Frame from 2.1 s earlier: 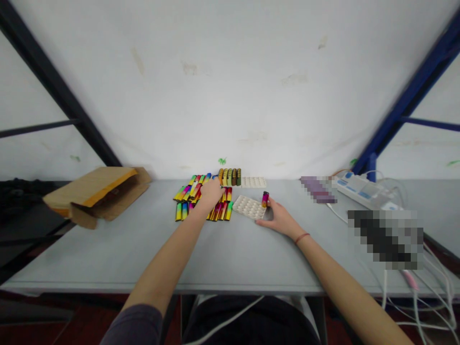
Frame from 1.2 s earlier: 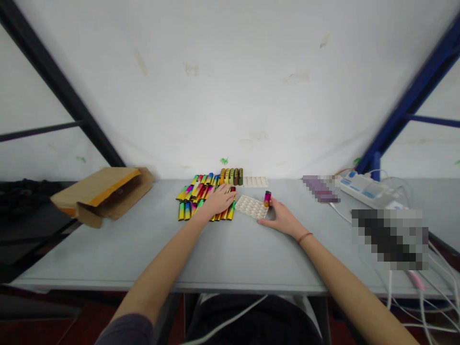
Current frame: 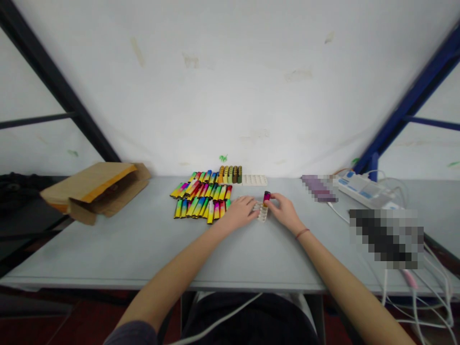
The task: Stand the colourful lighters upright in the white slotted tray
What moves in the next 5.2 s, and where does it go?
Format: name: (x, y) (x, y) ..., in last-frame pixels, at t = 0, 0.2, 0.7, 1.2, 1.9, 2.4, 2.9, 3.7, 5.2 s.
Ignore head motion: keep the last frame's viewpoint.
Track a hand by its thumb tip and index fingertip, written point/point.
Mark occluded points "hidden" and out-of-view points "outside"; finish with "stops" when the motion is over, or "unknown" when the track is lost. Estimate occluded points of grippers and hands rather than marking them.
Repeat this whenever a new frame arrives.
white slotted tray: (253, 209) (255, 212) (259, 227) (259, 228) (259, 226) (269, 211) (280, 181) stops
magenta and gold lighter: (267, 198) (268, 193) (238, 192) (234, 194) (230, 192) stops
left hand: (258, 212)/(257, 205) (262, 217)/(258, 207) (269, 241)/(262, 220) (270, 241)/(262, 220) (269, 240)/(262, 218) (270, 224)/(267, 203) (262, 231)/(263, 222) (262, 222)/(258, 208) (259, 223)/(257, 210)
right hand: (266, 201)/(265, 200) (266, 195)/(266, 195) (235, 192)/(240, 193) (231, 194)/(237, 191) (233, 193)/(235, 192) (276, 218)/(275, 213) (283, 186)/(284, 186) (263, 207)/(263, 200) (264, 205)/(264, 198)

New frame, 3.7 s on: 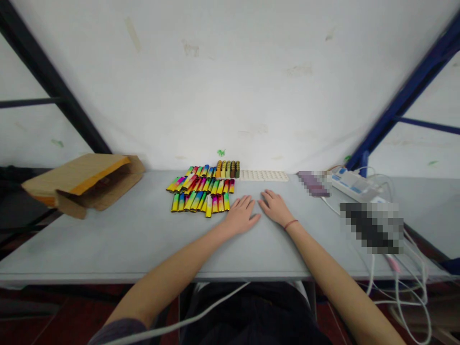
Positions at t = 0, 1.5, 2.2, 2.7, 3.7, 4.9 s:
white slotted tray: (275, 176) (275, 176) (282, 185) (273, 193) (261, 203) (259, 204)
green and gold lighter: (226, 201) (226, 201) (233, 202) (238, 202) (231, 192) (240, 186)
left hand: (259, 216)/(255, 203) (257, 218)/(254, 205) (238, 202)/(238, 204) (234, 207)/(236, 202) (229, 179)/(233, 196) (245, 182)/(244, 187)
right hand: (260, 202)/(260, 196) (261, 201)/(261, 194) (277, 196)/(281, 194) (270, 200)/(276, 189) (268, 214)/(268, 198) (270, 216)/(270, 199)

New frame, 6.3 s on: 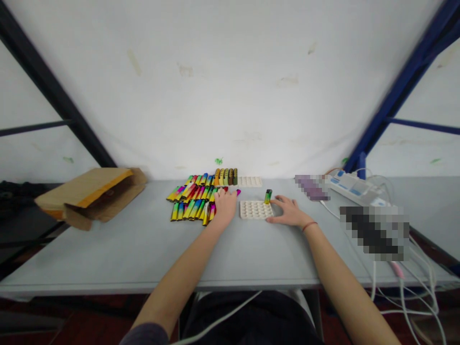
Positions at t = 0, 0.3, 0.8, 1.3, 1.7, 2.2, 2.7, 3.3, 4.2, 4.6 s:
magenta and gold lighter: (235, 194) (238, 193) (245, 194) (244, 200) (242, 203) (242, 202) (244, 202) (243, 202) (249, 198) (253, 199)
left hand: (234, 196)/(235, 196) (233, 198)/(237, 194) (250, 198)/(248, 195) (244, 188)/(251, 197) (244, 193)/(246, 200) (243, 193)/(245, 199) (245, 192)/(248, 198) (244, 193)/(245, 199) (254, 200)/(251, 197) (259, 200)/(259, 197)

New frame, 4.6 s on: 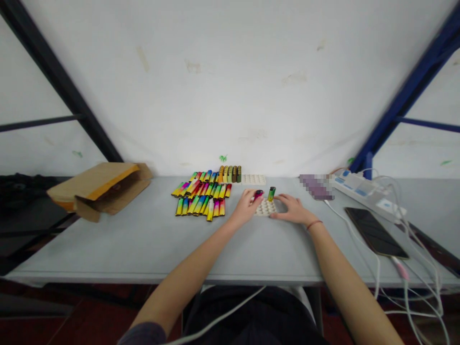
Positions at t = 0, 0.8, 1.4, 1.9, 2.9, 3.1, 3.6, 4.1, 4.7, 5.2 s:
magenta and gold lighter: (257, 196) (271, 195) (273, 195) (268, 196) stops
red and gold lighter: (228, 190) (228, 190) (228, 190) (228, 190) (242, 189) (242, 191) (242, 198) (239, 197) (243, 192) (263, 199)
left hand: (263, 197)/(263, 195) (274, 198)/(271, 199) (272, 199)/(267, 195) (259, 192)/(261, 189) (241, 192)/(243, 187) unknown

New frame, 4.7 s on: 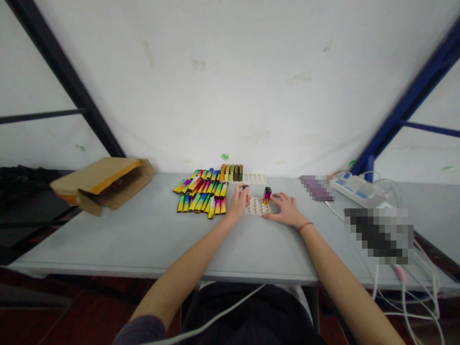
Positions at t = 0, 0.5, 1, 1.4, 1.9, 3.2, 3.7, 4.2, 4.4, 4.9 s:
red and gold lighter: (244, 191) (264, 198) stops
silver and gold lighter: hidden hidden hidden hidden (224, 184) hidden hidden (241, 187) (254, 192) (263, 200)
left hand: (247, 185)/(247, 190) (266, 200)/(267, 196) (267, 201)/(270, 196) (230, 186)/(230, 184) (226, 189)/(228, 188) unknown

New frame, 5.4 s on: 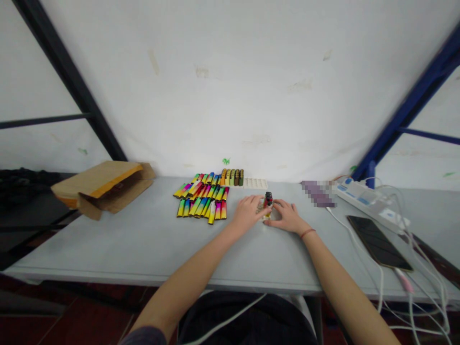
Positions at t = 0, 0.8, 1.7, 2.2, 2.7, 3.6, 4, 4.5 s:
pink-red and gold lighter: (224, 210) (229, 203) (237, 197) (235, 198) (246, 201) (266, 208) stops
left hand: (268, 207)/(265, 203) (231, 205)/(229, 204) (233, 181)/(240, 198) (232, 188)/(235, 198) unknown
right hand: (264, 222)/(266, 207) (264, 223)/(266, 207) (264, 222)/(267, 207) (265, 222)/(266, 207) (265, 223)/(267, 207) (264, 221)/(266, 205) (298, 209)/(298, 199) (347, 219)/(365, 230)

